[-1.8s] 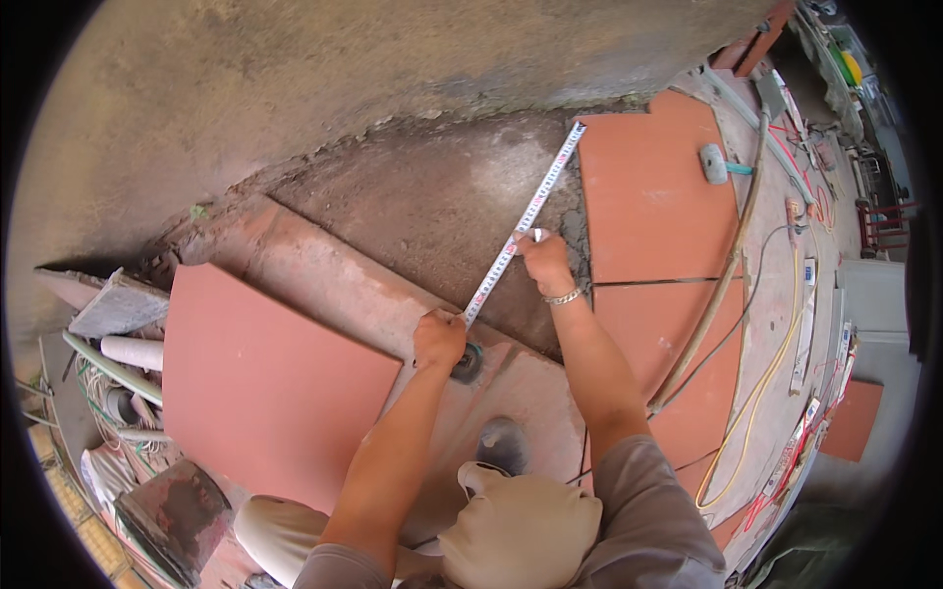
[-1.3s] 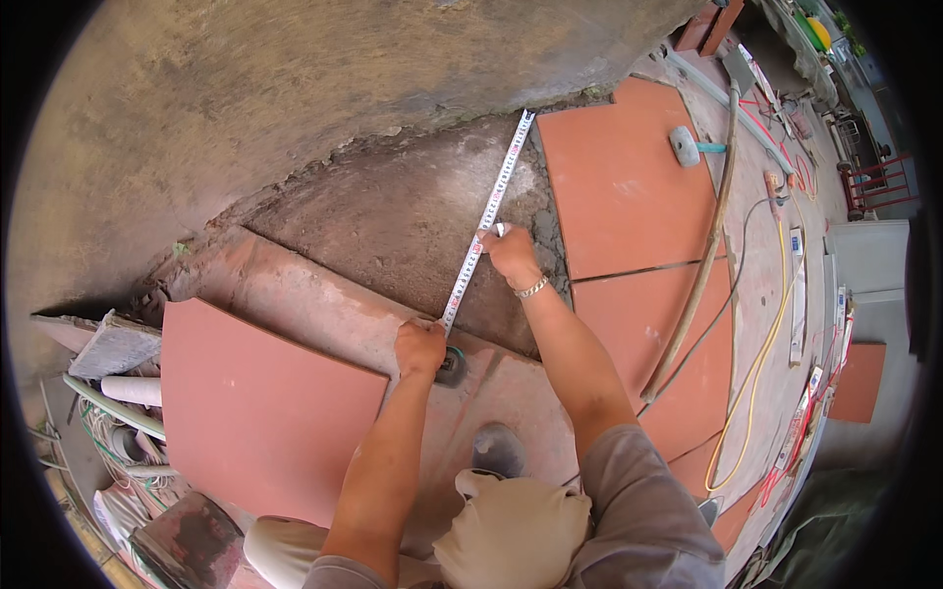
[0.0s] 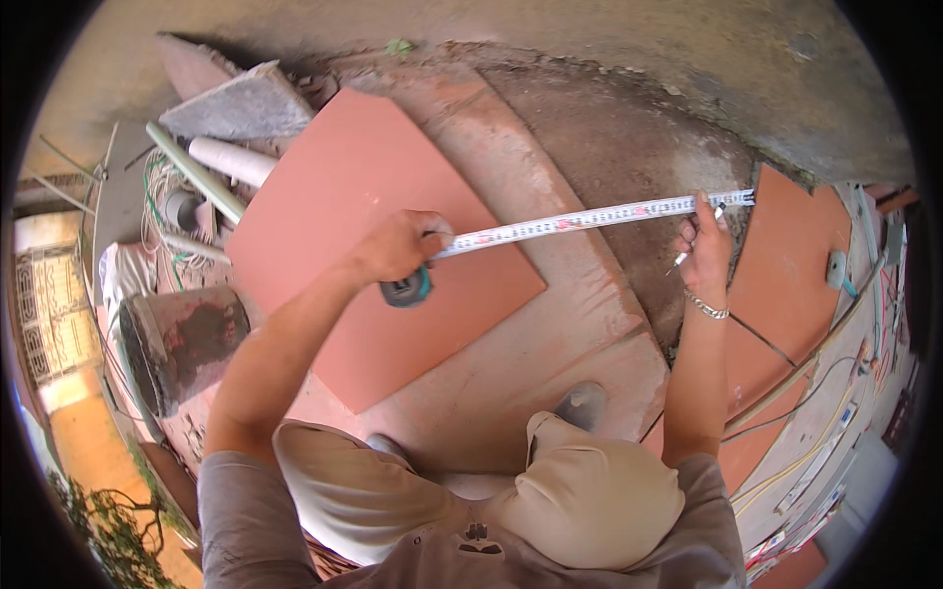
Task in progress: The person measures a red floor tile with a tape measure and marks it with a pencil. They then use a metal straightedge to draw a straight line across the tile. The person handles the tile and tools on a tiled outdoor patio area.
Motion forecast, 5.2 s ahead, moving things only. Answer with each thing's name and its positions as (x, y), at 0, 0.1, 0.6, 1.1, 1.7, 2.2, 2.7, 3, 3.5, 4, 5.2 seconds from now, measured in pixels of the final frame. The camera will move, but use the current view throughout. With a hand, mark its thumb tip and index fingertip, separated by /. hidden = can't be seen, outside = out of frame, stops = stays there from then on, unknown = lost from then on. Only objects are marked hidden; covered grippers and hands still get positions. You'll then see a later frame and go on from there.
teal and black tape measure: (405, 287) (339, 315) (302, 425) (299, 426) (288, 417) (289, 411) (281, 387) (276, 383) (278, 382) (279, 383) (283, 373)
white marker pen with black end: (695, 243) (667, 246) (540, 306) (529, 283) (522, 272) (519, 255) (498, 211) (490, 215) (473, 219) (472, 219) (569, 391)
left hand: (443, 240)/(443, 248) (373, 268)/(376, 275) (317, 389)/(321, 391) (316, 394)/(319, 399) (307, 385)/(310, 388) (305, 376)/(310, 379) (295, 353)/(299, 356) (291, 348)/(295, 350) stops
right hand: (695, 194)/(697, 207) (671, 192)/(667, 205) (514, 258)/(515, 276) (501, 278)/(505, 278) (498, 273)/(502, 280) (494, 255)/(498, 257) (476, 218)/(478, 220) (467, 218)/(471, 220) (454, 223)/(462, 221) (454, 225)/(459, 220) (558, 392)/(574, 392)

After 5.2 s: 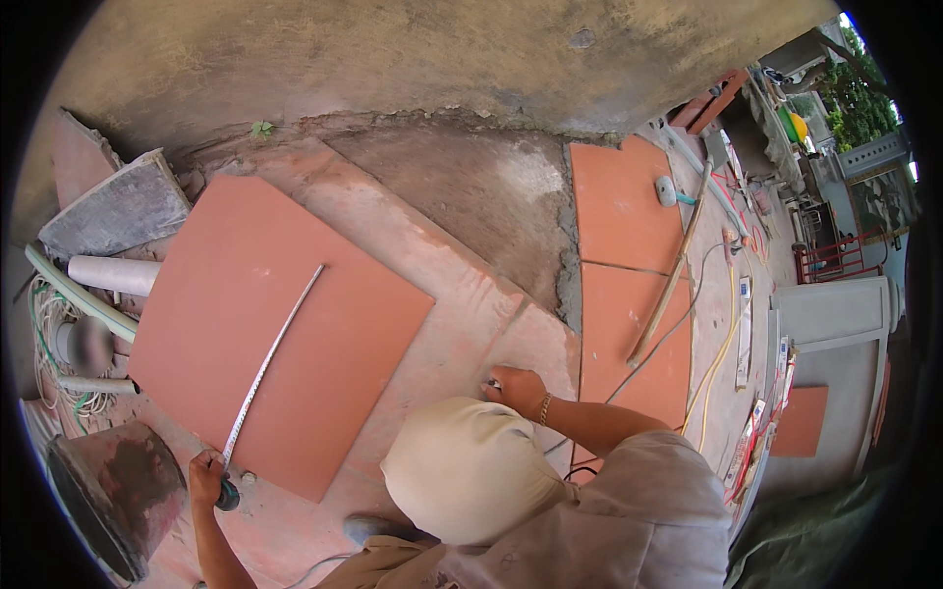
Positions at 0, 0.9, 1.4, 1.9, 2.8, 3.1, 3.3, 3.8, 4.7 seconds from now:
right hand: (484, 389)/(497, 383) (484, 386)/(498, 382) (485, 385)/(499, 381) (484, 386)/(499, 382) (484, 385)/(498, 381) (484, 385)/(498, 381) (484, 385)/(498, 382) (484, 384)/(498, 381) (495, 369)/(506, 366)

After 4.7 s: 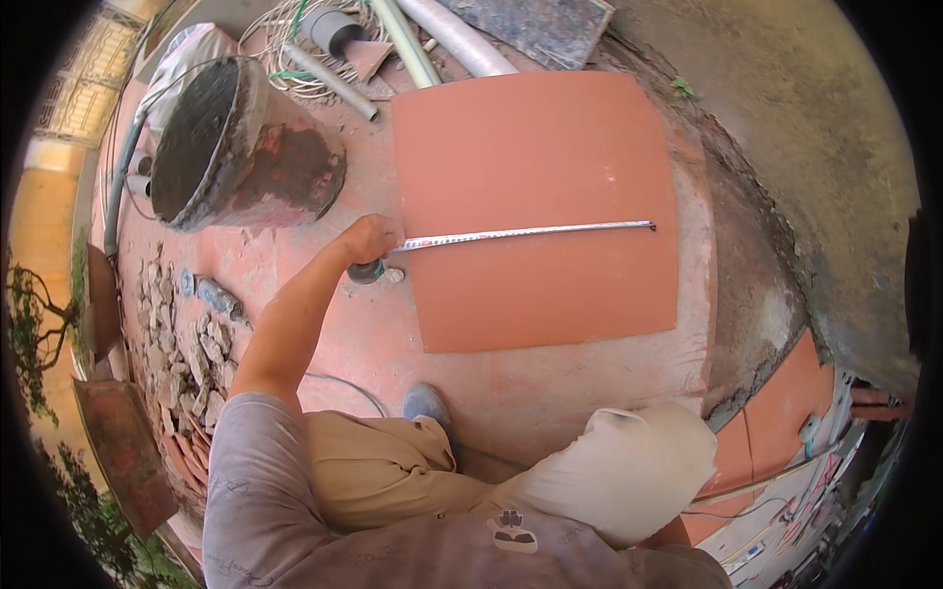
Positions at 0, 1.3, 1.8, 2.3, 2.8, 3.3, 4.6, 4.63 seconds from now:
teal and black tape measure: (365, 269) (355, 504) (345, 518) (308, 516) (306, 510) stops
white marker pen with black end: hidden (460, 230) (454, 272) (452, 284) (453, 290) stops
left hand: (395, 239)/(394, 245) (386, 476)/(391, 475) (360, 480)/(366, 486) (318, 478)/(323, 485) (316, 471)/(320, 476) stops
right hand: (636, 410)/(642, 416) (442, 248)/(445, 239) (437, 289)/(443, 283) (435, 298)/(443, 294) (435, 303)/(446, 299) (435, 304)/(446, 300) stops

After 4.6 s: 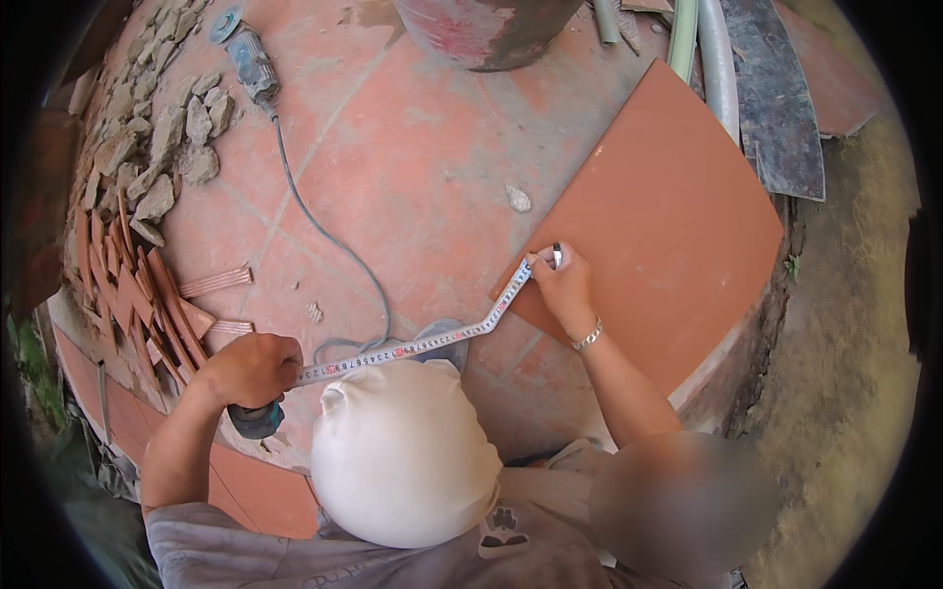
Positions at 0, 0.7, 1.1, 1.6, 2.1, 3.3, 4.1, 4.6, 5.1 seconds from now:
teal and black tape measure: (256, 418) (246, 400) (343, 281) (447, 235) (475, 236) (486, 231) (456, 241) (454, 243) (461, 241)
white marker pen with black end: (556, 256) (591, 261) (769, 286) (686, 391) (676, 377) (682, 368) (675, 382) stops
left hand: (290, 372)/(289, 377) (285, 351)/(283, 356) (387, 236)/(387, 243) (497, 228)/(495, 227) (501, 221)/(499, 222) (510, 213)/(508, 217) (500, 233)/(498, 235) (498, 235)/(498, 238) (495, 229)/(492, 230)
right hand: (532, 257)/(541, 263) (566, 257)/(574, 268) (752, 266)/(746, 276) (679, 376)/(674, 385) (675, 359)/(670, 363) (677, 353)/(675, 354) (668, 368)/(666, 368) stops

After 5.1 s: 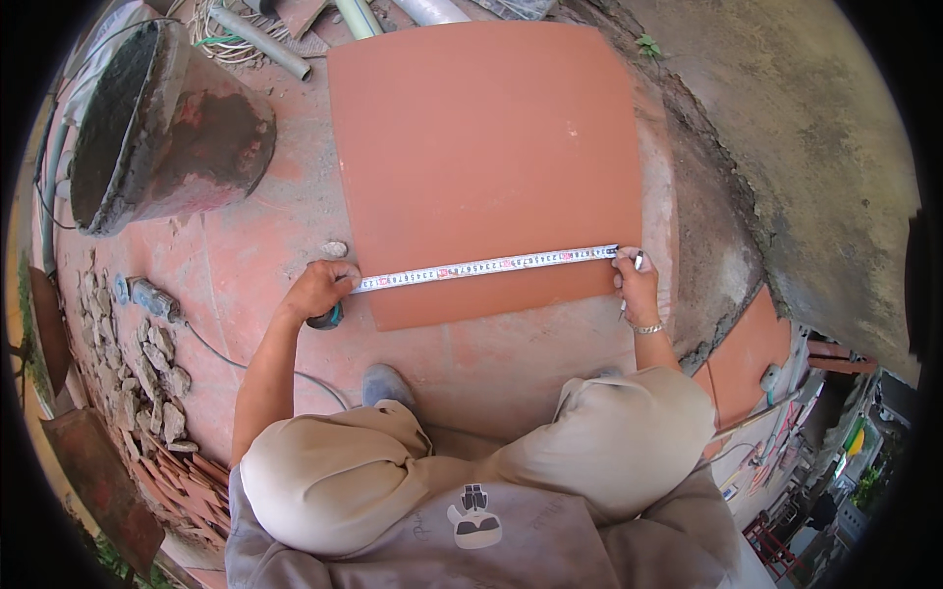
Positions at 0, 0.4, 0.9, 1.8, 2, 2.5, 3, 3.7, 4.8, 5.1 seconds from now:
white marker pen with black end: (638, 262) (634, 263) (663, 261) (636, 261) (635, 263) (635, 262) (637, 264) (635, 259) (632, 254) (633, 250)
right hand: (619, 255)/(619, 255) (617, 253)/(617, 253) (666, 251)/(657, 252) (633, 258)/(629, 252) (632, 260)/(627, 254) (632, 260)/(627, 255) (634, 259)/(628, 255) stops

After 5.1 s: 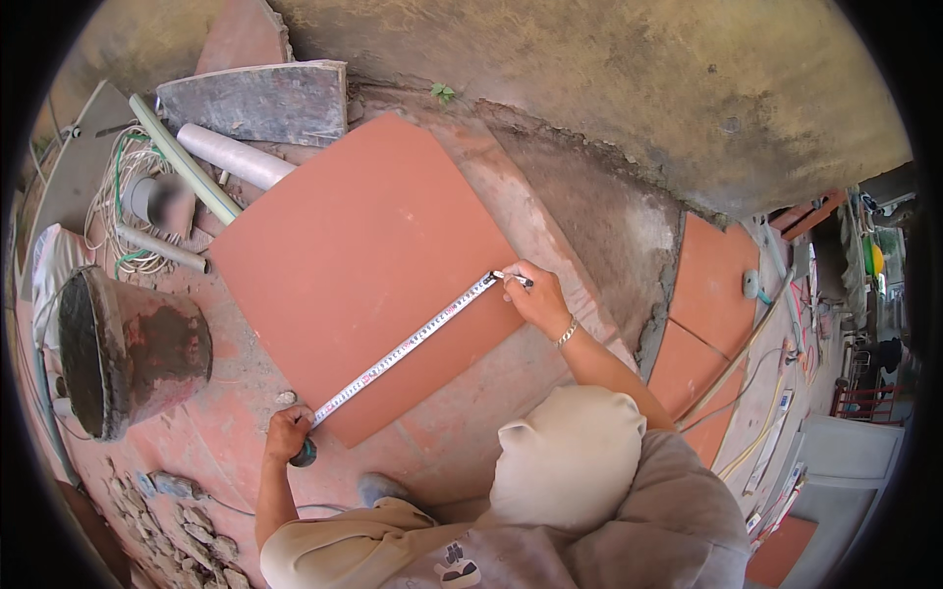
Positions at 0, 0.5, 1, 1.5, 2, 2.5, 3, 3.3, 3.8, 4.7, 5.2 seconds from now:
teal and black tape measure: (302, 454) (302, 453) (301, 451) (299, 452) (301, 452) (301, 451) (296, 452) (284, 436) (293, 405) (257, 460) (217, 397)
white marker pen with black end: (514, 278) (523, 287) (520, 284) (539, 285) (503, 289) (513, 290) (527, 283) (532, 241) (509, 220) (472, 296) (542, 207)
large red floor tile: (365, 271) (365, 271) (365, 271) (365, 271) (365, 271) (365, 271) (365, 271) (367, 272) (372, 274) (323, 326) (324, 311)
left hand: (308, 419)/(311, 420) (307, 418)/(311, 419) (307, 419)/(310, 423) (307, 417)/(309, 422) (307, 416)/(310, 421) (307, 417)/(310, 422) (308, 421)/(311, 423) (286, 396)/(292, 400) (289, 362)/(294, 365) (255, 425)/(257, 429) (244, 364)/(249, 370)
right hand: (514, 281)/(509, 280) (516, 285)/(511, 284) (516, 283)/(511, 283) (531, 278)/(535, 279) (494, 292)/(497, 285) (498, 290)/(500, 288) (511, 282)/(513, 279) (516, 246)/(523, 247) (488, 236)/(495, 228) (455, 305)/(472, 299) (512, 186)/(511, 192)

